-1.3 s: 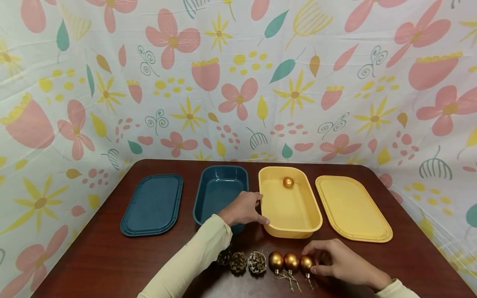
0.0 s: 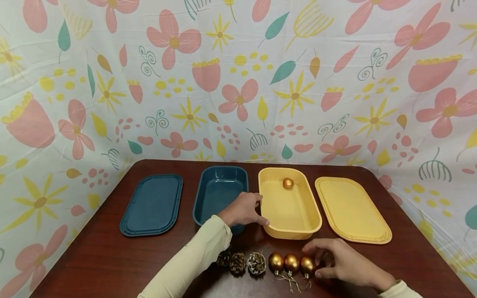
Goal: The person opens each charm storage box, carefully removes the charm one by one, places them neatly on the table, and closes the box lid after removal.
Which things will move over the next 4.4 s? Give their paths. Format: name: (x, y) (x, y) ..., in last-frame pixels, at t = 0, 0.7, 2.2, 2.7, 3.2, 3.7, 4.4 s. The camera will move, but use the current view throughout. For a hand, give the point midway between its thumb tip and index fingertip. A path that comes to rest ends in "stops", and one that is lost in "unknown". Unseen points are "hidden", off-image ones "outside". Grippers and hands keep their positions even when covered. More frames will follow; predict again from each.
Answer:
gold ball ornament: (288, 184) (288, 184) hidden hidden (288, 178) (293, 193) (306, 205)
right hand: (316, 262) (317, 218) (296, 183) (295, 182) (294, 181) (300, 194) (313, 203)

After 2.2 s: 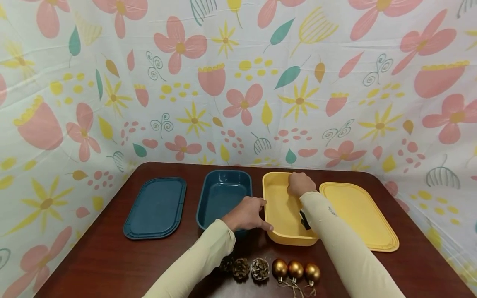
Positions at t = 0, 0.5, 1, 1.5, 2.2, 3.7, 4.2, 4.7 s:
gold ball ornament: hidden hidden (292, 182) (298, 198) (311, 210) (333, 252) (329, 261) (327, 267)
right hand: (300, 188) (299, 187) (298, 186) (304, 198) (318, 208) (338, 251) (336, 261) (333, 268)

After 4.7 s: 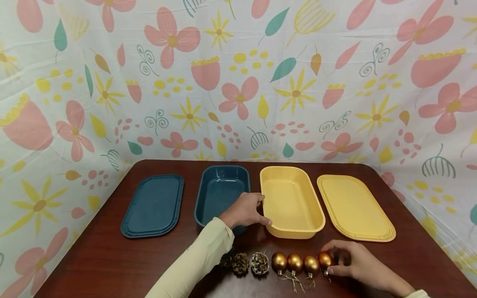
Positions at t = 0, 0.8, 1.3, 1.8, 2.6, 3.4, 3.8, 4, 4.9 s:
left hand: (276, 208) (277, 209) (277, 209) (277, 209) (265, 201) (156, 198) (136, 203) (132, 208) (135, 217)
right hand: (331, 261) (333, 259) (334, 261) (335, 260) (322, 239) (216, 222) (173, 215) (161, 213) unknown

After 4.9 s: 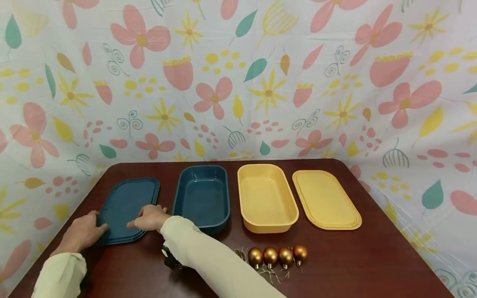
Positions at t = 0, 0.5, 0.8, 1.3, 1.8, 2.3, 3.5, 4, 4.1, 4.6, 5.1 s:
dark blue box lid: (127, 209) (125, 209) (122, 203) (120, 184) (119, 165) (142, 168) (198, 195) (201, 199) stops
left hand: (108, 222) (99, 217) (96, 210) (88, 189) (93, 171) (114, 166) (181, 178) (188, 185) stops

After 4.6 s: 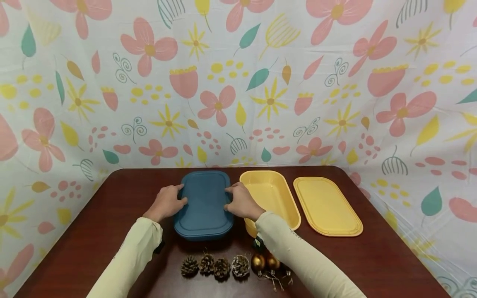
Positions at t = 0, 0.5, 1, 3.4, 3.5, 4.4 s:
yellow box lid: (327, 206) (327, 206) (327, 206) (328, 203) (331, 202) (342, 179)
left hand: (193, 190) (193, 190) (193, 185) (337, 216) (340, 211) (334, 176)
right hand: (233, 198) (232, 198) (233, 188) (357, 206) (360, 203) (377, 174)

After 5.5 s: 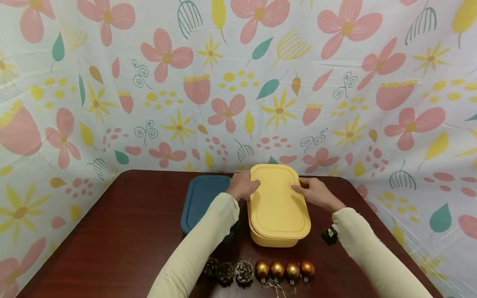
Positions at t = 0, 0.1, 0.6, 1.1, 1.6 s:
left hand: (265, 181) (263, 183) (263, 186) (265, 193) (267, 203)
right hand: (300, 181) (297, 184) (296, 187) (295, 195) (294, 198)

